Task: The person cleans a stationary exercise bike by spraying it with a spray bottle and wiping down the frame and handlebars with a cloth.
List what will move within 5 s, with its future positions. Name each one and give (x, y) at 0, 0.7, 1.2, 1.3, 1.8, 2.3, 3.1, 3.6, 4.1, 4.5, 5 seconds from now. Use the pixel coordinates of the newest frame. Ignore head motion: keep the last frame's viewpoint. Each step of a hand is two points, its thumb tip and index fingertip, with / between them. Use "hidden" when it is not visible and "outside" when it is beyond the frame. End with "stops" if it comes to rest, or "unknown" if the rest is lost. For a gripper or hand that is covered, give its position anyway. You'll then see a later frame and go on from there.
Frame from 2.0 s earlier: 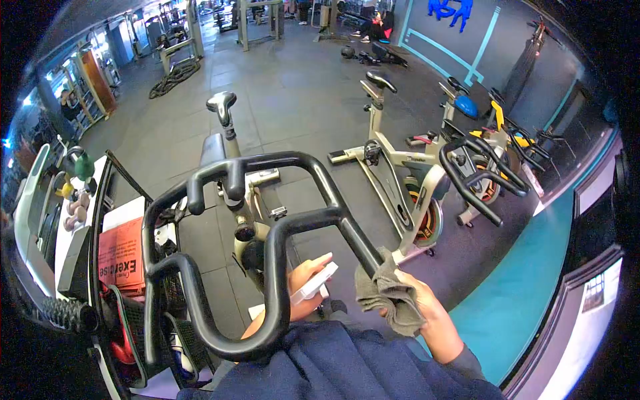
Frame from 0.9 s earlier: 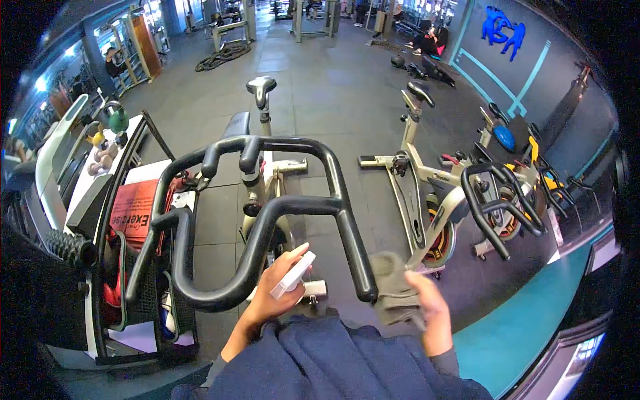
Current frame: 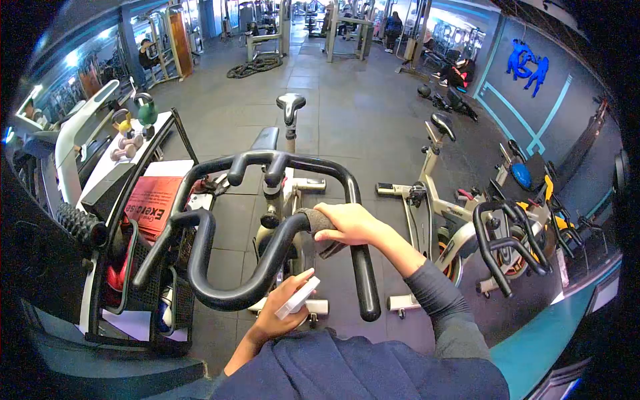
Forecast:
gray-green cleaning cloth: (318, 224) (304, 230) (316, 232) (316, 234) (281, 235) (246, 270) (236, 292) (221, 295) (193, 262) (189, 269) (199, 297)
clear spray bottle with white nozzle: (297, 302) (312, 297) (294, 305) (293, 306) (278, 311) (251, 319) (243, 318) (240, 318) (234, 318) (229, 318) (222, 317)
left hand: (305, 306)/(313, 270) (317, 301)/(333, 267) (302, 309)/(312, 274) (300, 311)/(310, 276) (286, 323)/(296, 285) (264, 323)/(268, 308) (250, 323)/(260, 305) (253, 324)/(259, 309) (259, 320)/(265, 301) (258, 323)/(263, 303) (246, 315)/(249, 298)
right hand: (316, 237)/(318, 209) (310, 232)/(305, 207) (310, 235)/(309, 212) (305, 223)/(306, 213) (274, 213)/(279, 219) (242, 266)/(262, 264) (261, 329)/(226, 258) (228, 322)/(227, 284) (187, 283)/(204, 279) (190, 300)/(205, 273) (217, 329)/(208, 278)

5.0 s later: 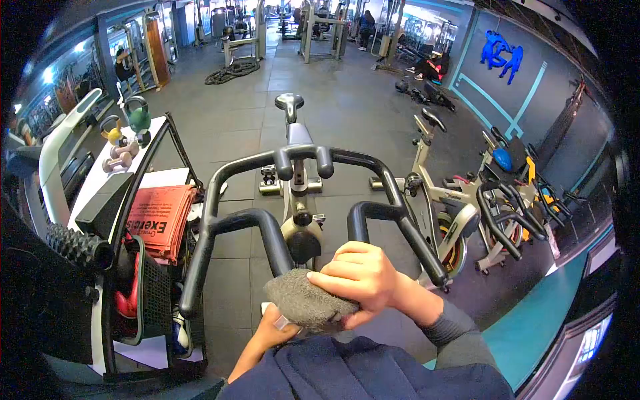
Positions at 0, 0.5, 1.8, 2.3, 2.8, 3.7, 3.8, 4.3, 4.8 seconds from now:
gray-green cleaning cloth: (305, 300) (315, 301) (361, 265) (351, 241) (355, 213) (352, 260) (353, 256) (354, 227) (355, 267)
clear spray bottle with white nozzle: (284, 324) hidden hidden (326, 286) (321, 315) (323, 298) (323, 296) (324, 286) (312, 317)
left hand: (308, 315)/(311, 297) (341, 309)/(345, 290) (341, 302)/(346, 278) (334, 289)/(337, 263) (332, 319)/(339, 295) (340, 286)/(344, 262) (338, 285)/(342, 260) (330, 295)/(332, 269) (321, 320)/(328, 303)
right hand: (334, 328)/(313, 276) (334, 323)/(326, 278) (351, 319)/(331, 284) (370, 235)/(342, 225) (346, 197)/(349, 200) (352, 289)/(339, 268) (370, 287)/(341, 261) (357, 211)/(345, 211) (356, 265)/(346, 257)

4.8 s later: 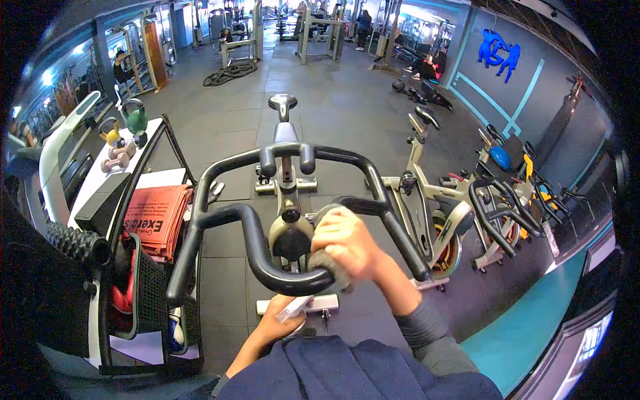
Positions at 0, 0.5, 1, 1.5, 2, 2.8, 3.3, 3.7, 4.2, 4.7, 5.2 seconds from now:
gray-green cleaning cloth: (328, 258) (320, 265) (321, 257) (320, 248) (264, 271) (272, 239) (246, 211) (199, 207) (215, 141) (229, 160) (199, 187)
clear spray bottle with white nozzle: (294, 310) (312, 316) (298, 313) (263, 297) (226, 289) (212, 280) (188, 293) (195, 301) (169, 300) (163, 302) (156, 310)
left hand: (303, 313)/(309, 296) (326, 319)/(324, 301) (314, 318)/(318, 304) (266, 307)/(285, 286) (228, 297)/(248, 275) (209, 295)/(220, 270) (203, 297)/(206, 273) (208, 307)/(215, 281) (177, 304)/(179, 279) (171, 305)/(171, 280) (164, 313)/(163, 288)
right hand: (327, 256)/(320, 248) (313, 266)/(313, 260) (309, 265)/(310, 258) (283, 255)/(294, 269) (241, 280)/(278, 256) (244, 210)/(265, 218) (206, 197)/(225, 206) (184, 200)/(189, 212) (228, 131)/(231, 110) (193, 167)/(210, 168) (170, 203)/(195, 202)

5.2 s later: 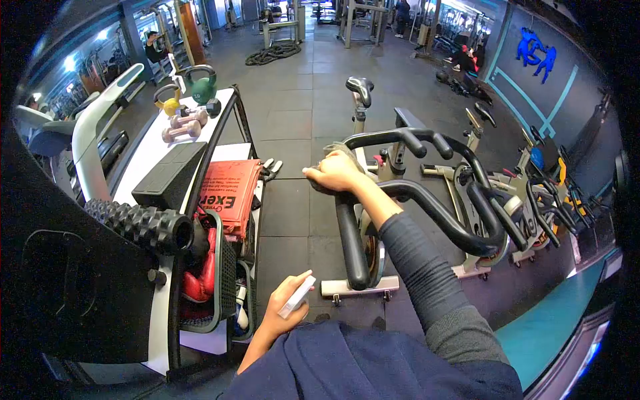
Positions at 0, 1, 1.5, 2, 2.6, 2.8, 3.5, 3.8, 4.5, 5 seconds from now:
gray-green cleaning cloth: (338, 160) (402, 259) (381, 257) (374, 271) (380, 264) (367, 264) (342, 230) (349, 248) (419, 281) (482, 272)
clear spray bottle with white nozzle: (296, 300) (313, 294) (315, 295) (318, 298) (323, 300) (319, 298) (316, 302) (308, 306) (299, 257) (397, 183)
left hand: (304, 302)/(311, 273) (319, 298)/(332, 268) (321, 299)/(334, 270) (324, 301)/(338, 274) (330, 302)/(344, 277) (326, 302)/(337, 273) (321, 301)/(322, 266) (314, 308)/(313, 273) (303, 258)/(308, 220) (396, 185)/(404, 115)
right hand: (303, 174)/(325, 176) (448, 232)/(428, 249) (412, 252)/(395, 240) (377, 261)/(368, 253) (418, 242)/(373, 235) (394, 234)/(357, 235) (356, 202)/(344, 211) (357, 220)/(339, 225) (439, 265)/(411, 261) (494, 264)/(481, 258)

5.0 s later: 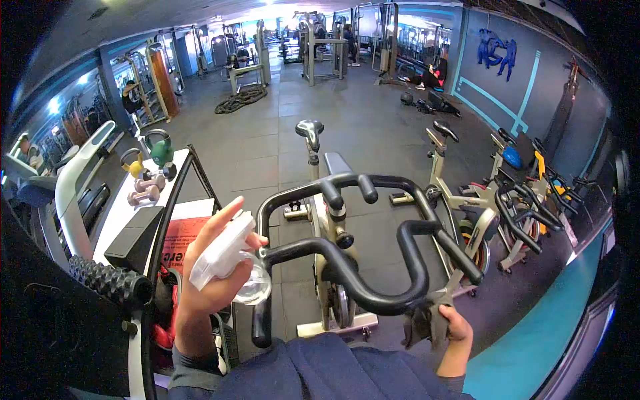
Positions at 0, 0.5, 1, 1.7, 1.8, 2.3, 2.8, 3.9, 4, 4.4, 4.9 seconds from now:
gray-green cleaning cloth: (428, 315) (451, 163) (359, 181) (360, 189) (359, 184) (356, 187) (417, 159) (322, 168) (321, 167) (337, 173) (327, 173)
clear spray bottle with white nozzle: (238, 266) (319, 245) (315, 245) (313, 241) (314, 241) (313, 243) (310, 243) (312, 235) (312, 236) (312, 240) (310, 242)
left hand: (244, 265)/(240, 199) (333, 235)/(343, 179) (330, 239)/(345, 191) (327, 237)/(343, 193) (328, 237)/(342, 191) (328, 238)/(342, 192) (327, 238)/(338, 191) (330, 235)/(335, 192) (330, 235)/(336, 191) (329, 239)/(338, 193) (326, 240)/(335, 196)
right hand: (441, 306)/(426, 300) (473, 155)/(455, 143) (350, 198)/(353, 192) (358, 191)/(360, 179) (356, 196)/(354, 186) (355, 198)/(358, 190) (438, 144)/(410, 147) (317, 163)/(319, 153) (317, 162)/(319, 154) (332, 182)/(325, 173) (319, 169)/(314, 170)

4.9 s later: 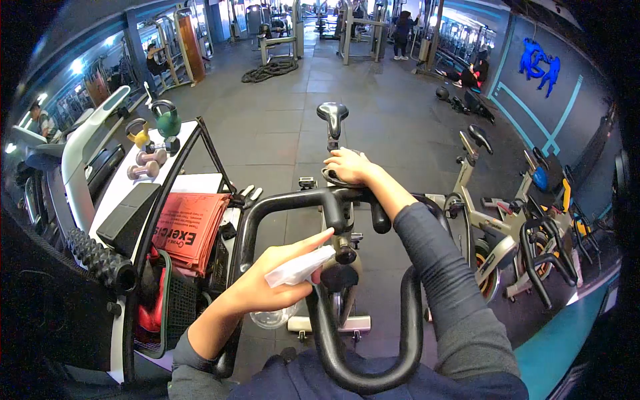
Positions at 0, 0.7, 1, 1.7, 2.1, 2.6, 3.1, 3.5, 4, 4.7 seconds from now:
gray-green cleaning cloth: (338, 176) (351, 196) (349, 187) (392, 218) (333, 190) (336, 173) (326, 172) (324, 196) (366, 269) (395, 368)
clear spray bottle with white nozzle: (286, 287) (282, 285) (284, 284) (281, 288) (282, 289) (282, 289) (279, 289) (279, 290) (283, 298) (274, 377)
left hand: (307, 287)/(330, 231) (305, 284)/(326, 228) (307, 284)/(328, 227) (300, 284)/(322, 225) (303, 286)/(321, 226) (306, 292)/(324, 230) (303, 286)/(322, 226) (305, 284)/(325, 225) (309, 294)/(333, 238) (290, 378)/(343, 348)
right hand: (329, 170)/(324, 169) (323, 224)/(317, 206) (304, 210)/(302, 194) (385, 165)/(367, 194) (322, 202)/(326, 176) (324, 170)/(321, 164) (326, 182)/(324, 167) (331, 202)/(314, 189) (364, 265)/(350, 244) (390, 382)/(399, 353)

